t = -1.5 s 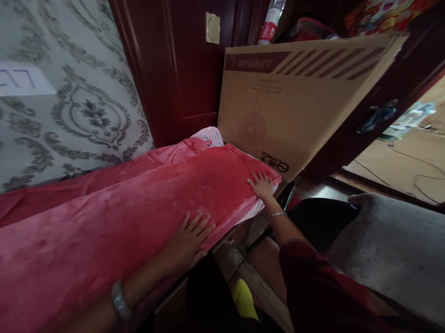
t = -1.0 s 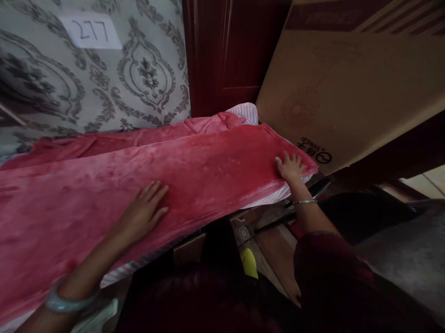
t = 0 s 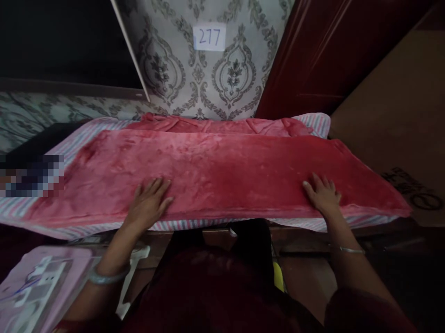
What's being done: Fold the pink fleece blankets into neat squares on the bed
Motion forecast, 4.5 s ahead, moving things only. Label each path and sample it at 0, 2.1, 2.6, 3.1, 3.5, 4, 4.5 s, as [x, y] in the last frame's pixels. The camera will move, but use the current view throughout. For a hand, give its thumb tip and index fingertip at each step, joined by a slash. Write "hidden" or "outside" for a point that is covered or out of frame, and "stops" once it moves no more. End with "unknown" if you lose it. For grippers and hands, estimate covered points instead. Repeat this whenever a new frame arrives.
pink fleece blanket: [212, 176] [244, 175] [265, 174] [261, 172] [263, 173] [261, 171] [257, 173]
left hand: [170, 196]/[169, 181] [120, 112]/[120, 112] [225, 202]/[232, 197] [225, 198]/[234, 195] [233, 204]/[238, 202] [233, 206]/[238, 200] [233, 211]/[240, 202]
right hand: [302, 180]/[308, 173] [240, 190]/[238, 178] [246, 180]/[243, 168] [224, 148]/[226, 135] [228, 150]/[228, 143] [227, 143]/[225, 135] [229, 160]/[231, 146]

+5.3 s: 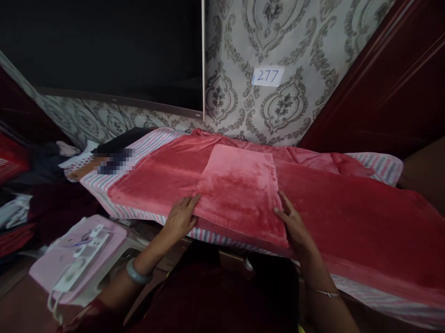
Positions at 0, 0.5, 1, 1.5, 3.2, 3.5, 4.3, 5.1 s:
pink fleece blanket: [296, 205] [295, 204] [296, 200] [296, 200] [287, 194] [285, 187] [225, 192] [233, 185]
left hand: [189, 216]/[199, 195] [184, 219]/[196, 207] [213, 196]/[218, 182] [214, 176]/[219, 167] [200, 200]/[200, 193] [203, 202]/[200, 191] [137, 181]/[133, 181] [198, 197]/[203, 185]
right hand: [273, 207]/[277, 192] [272, 207]/[275, 192] [226, 213]/[220, 195] [209, 217]/[206, 201] [236, 162]/[235, 155] [236, 160]/[236, 156] [203, 152]/[204, 142] [276, 179]/[277, 170]

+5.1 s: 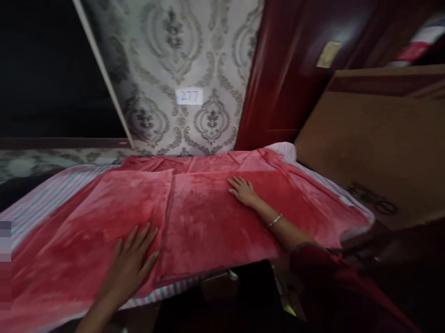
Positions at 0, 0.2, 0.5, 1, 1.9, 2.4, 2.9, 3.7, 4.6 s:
pink fleece blanket: [188, 222] [188, 222] [188, 222] [198, 211] [192, 204] [190, 204] [202, 201] [216, 208] [215, 211]
left hand: [153, 249]/[156, 229] [170, 254]/[178, 232] [183, 272]/[197, 247] [189, 249]/[195, 240] [204, 164]/[197, 168] [203, 168]/[195, 171] [213, 168]/[207, 164] [247, 242]/[252, 237] [228, 253]/[247, 238]
right hand: [229, 189]/[228, 180] [266, 189]/[266, 181] [289, 196]/[289, 188] [300, 183]/[300, 180] [286, 162]/[282, 160] [284, 167]/[283, 163] [316, 202]/[313, 191] [332, 221]/[331, 212] [336, 224]/[339, 221]

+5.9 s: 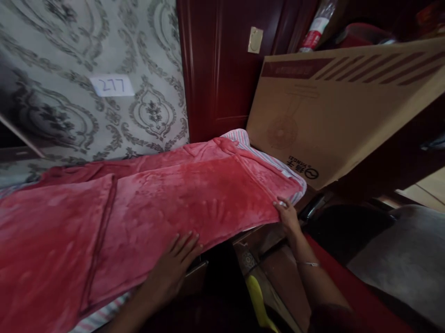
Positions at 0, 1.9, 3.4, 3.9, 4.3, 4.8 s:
pink fleece blanket: [139, 222] [104, 230] [105, 236] [100, 236] [96, 240] [94, 240]
left hand: [180, 262]/[203, 246] [142, 189]/[131, 169] [129, 213]/[122, 192] [122, 244]/[111, 216] [119, 282]/[109, 243] [111, 283]/[113, 249]
right hand: [273, 202]/[277, 199] [148, 250]/[130, 246] [165, 267]/[148, 253] [212, 251]/[202, 240] [207, 244]/[207, 224] [202, 238]/[200, 219]

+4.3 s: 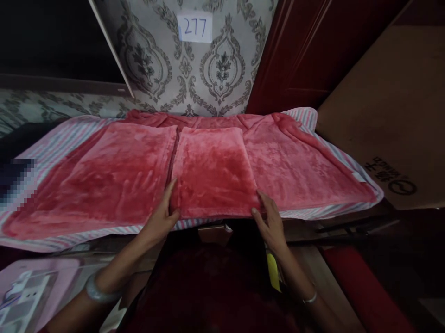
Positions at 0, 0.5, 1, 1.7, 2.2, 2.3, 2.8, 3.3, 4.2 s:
left hand: [182, 207]/[176, 177] [176, 206]/[178, 182] [177, 196]/[177, 177] [188, 129]/[183, 125] [182, 133]/[183, 134] [183, 133]/[184, 134] [183, 132]/[183, 134] [194, 165]/[192, 148] [181, 171]/[174, 156]
right hand: [254, 208]/[256, 192] [252, 201]/[252, 185] [232, 194]/[231, 180] [219, 138]/[222, 129] [216, 142]/[220, 136] [217, 142]/[220, 136] [217, 142]/[220, 136] [226, 149]/[229, 140] [240, 171]/[239, 168]

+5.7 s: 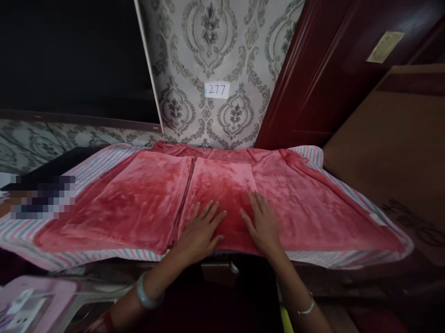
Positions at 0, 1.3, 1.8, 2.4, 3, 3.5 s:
left hand: [219, 237]/[224, 215] [205, 214]/[204, 198] [211, 214]/[212, 197] [215, 177]/[211, 167] [217, 172]/[212, 163] [216, 170]/[211, 163]
right hand: [244, 214]/[248, 196] [240, 206]/[241, 193] [233, 196]/[234, 185] [226, 174]/[231, 167] [227, 172]/[233, 165] [230, 171]/[236, 166]

